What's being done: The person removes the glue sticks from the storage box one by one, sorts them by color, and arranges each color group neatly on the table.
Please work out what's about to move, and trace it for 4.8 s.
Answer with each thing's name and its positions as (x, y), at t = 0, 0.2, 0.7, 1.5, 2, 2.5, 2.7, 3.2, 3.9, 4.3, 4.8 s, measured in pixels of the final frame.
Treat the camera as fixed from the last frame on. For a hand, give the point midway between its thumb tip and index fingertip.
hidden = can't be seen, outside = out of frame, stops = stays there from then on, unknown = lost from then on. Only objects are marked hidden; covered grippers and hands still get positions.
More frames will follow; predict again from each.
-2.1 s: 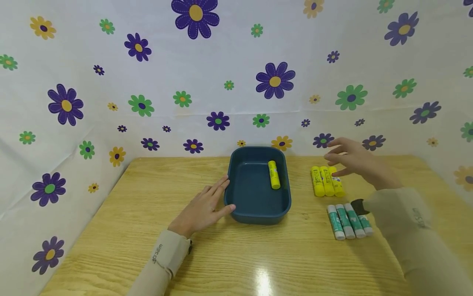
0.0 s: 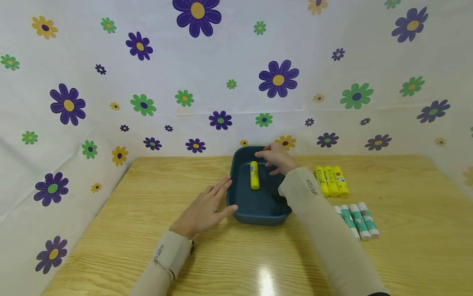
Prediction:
yellow glue stick: (254, 175) (244, 175) (239, 177) (237, 177) (251, 163) (272, 153) (279, 152) (298, 152) (325, 154) (337, 157) (349, 163)
right hand: (261, 153) (254, 157) (243, 163) (237, 168) (251, 154) (271, 144) (277, 142) (294, 142) (320, 145) (333, 147) (346, 155)

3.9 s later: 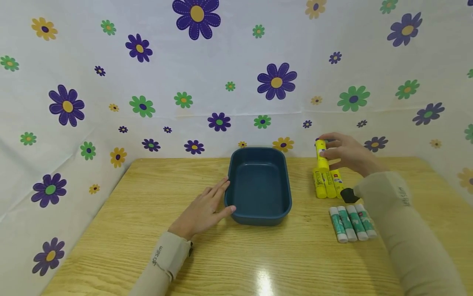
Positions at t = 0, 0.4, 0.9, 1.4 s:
yellow glue stick: (322, 155) (335, 158) (346, 165) (351, 174)
right hand: (318, 146) (330, 149) (343, 156) (348, 166)

